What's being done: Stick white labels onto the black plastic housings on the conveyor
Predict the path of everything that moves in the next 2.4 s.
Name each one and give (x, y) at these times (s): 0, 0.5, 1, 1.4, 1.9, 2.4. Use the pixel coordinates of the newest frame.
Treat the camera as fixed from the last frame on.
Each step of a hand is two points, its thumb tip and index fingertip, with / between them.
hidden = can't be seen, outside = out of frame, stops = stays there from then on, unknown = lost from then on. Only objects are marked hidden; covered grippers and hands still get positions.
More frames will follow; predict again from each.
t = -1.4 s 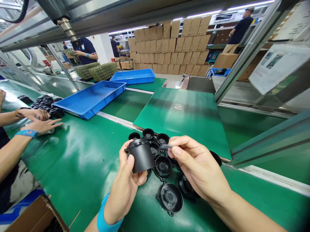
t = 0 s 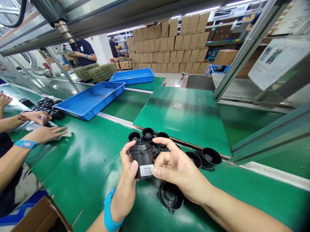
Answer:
small white printed label: (147, 170) (147, 170) (147, 171) (148, 170) (144, 173) (137, 180)
left hand: (133, 155)/(132, 143) (133, 156)/(133, 143) (132, 157)/(134, 143) (139, 161)/(133, 143) (125, 162)/(129, 143) (150, 167)/(130, 150)
right hand: (150, 169)/(153, 142) (150, 170)/(153, 143) (149, 175)/(153, 144) (150, 173)/(153, 143) (146, 177)/(145, 144) (147, 175)/(148, 157)

